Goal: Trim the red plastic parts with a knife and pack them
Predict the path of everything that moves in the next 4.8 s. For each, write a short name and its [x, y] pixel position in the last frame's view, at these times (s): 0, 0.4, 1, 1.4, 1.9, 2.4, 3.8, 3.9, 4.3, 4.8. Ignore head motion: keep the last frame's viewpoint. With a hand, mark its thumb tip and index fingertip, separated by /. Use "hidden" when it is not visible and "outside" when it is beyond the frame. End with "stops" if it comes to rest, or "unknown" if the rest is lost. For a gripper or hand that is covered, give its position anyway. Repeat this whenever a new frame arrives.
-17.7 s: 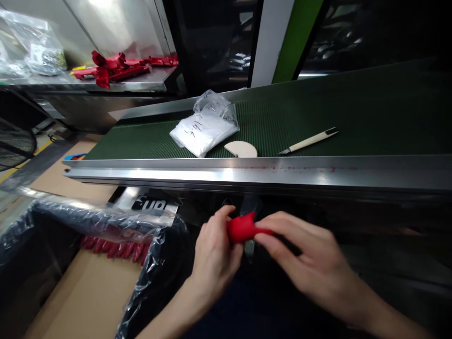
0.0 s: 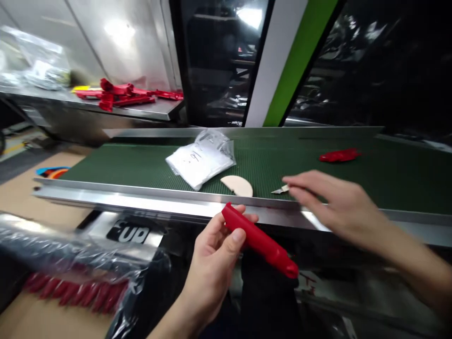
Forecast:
craft knife with cream handle: [288, 187] [294, 186] [321, 315] [328, 290] outside [291, 277] [291, 311] [289, 321] outside [291, 311]
red plastic handle shell: [259, 241] [240, 264] [247, 261] [263, 259] [250, 283] [249, 327] [245, 327] [244, 320] [238, 300] [247, 320]
left hand: [242, 227]/[243, 210] [216, 241]/[224, 223] [230, 242]/[233, 238] [230, 255]/[245, 259] [232, 257]/[236, 245] [242, 278]/[250, 268] [241, 276]/[247, 269] [240, 273]/[246, 266] [235, 259]/[242, 254] [241, 269]/[250, 264]
right hand: [296, 198]/[283, 188] [288, 188]/[288, 184] [283, 303]/[276, 279] [301, 282]/[291, 265] outside/[274, 321] [295, 291]/[273, 270] [293, 323]/[267, 303] [296, 335]/[266, 314] outside [259, 334]/[264, 269]

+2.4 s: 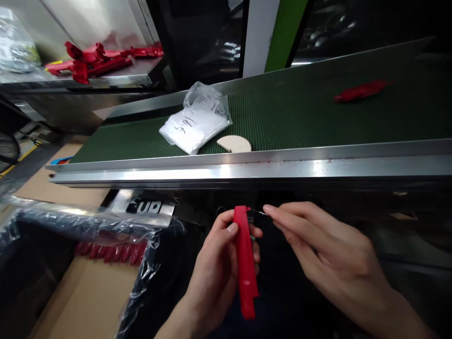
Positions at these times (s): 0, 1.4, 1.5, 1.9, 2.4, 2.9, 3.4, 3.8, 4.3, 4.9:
craft knife with cream handle: [286, 218] [285, 246] [282, 254] [276, 277] [284, 245] [285, 215] [294, 224] [295, 225] [305, 213] [289, 225]
red plastic handle shell: [245, 262] [240, 262] [239, 257] [234, 243] [242, 256] [251, 272] [242, 265] [242, 267] [245, 278] [234, 268]
left hand: [237, 225]/[245, 217] [235, 223]/[242, 217] [234, 220]/[241, 214] [229, 209]/[236, 204] [234, 216]/[244, 212] [277, 264]/[263, 238] [268, 248]/[250, 234] [268, 250]/[252, 233] [268, 263]/[257, 245] [252, 248]/[252, 232]
right hand: [290, 231]/[266, 213] [287, 256]/[260, 241] [289, 264]/[259, 250] [284, 289]/[254, 276] [253, 266]/[257, 213] [264, 218]/[264, 233] [292, 237]/[270, 218] [290, 237]/[269, 220] [295, 227]/[274, 210] [289, 240]/[265, 224]

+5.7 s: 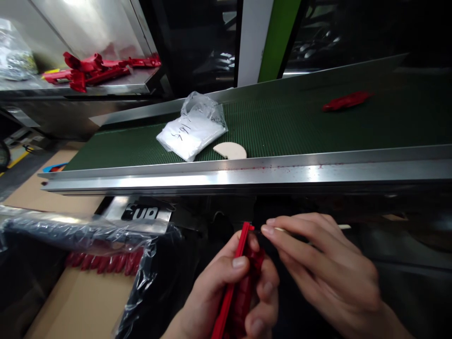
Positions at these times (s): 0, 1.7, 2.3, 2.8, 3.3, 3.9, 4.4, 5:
craft knife with cream handle: [293, 231] hidden hidden [345, 208] [270, 224] [299, 205] [301, 227] [297, 221]
red plastic handle shell: [235, 281] [288, 106] [276, 122] stops
red plastic handle shell: [347, 101] [347, 101] [380, 67] [263, 225] [240, 275] [260, 245] [263, 246] [269, 262]
left hand: [241, 254]/[256, 251] [296, 111]/[292, 99] [371, 89]/[383, 56] [262, 195]/[258, 179] [237, 239]/[238, 223] [278, 279]/[248, 219] [274, 279]/[255, 227] [250, 300]/[259, 222]

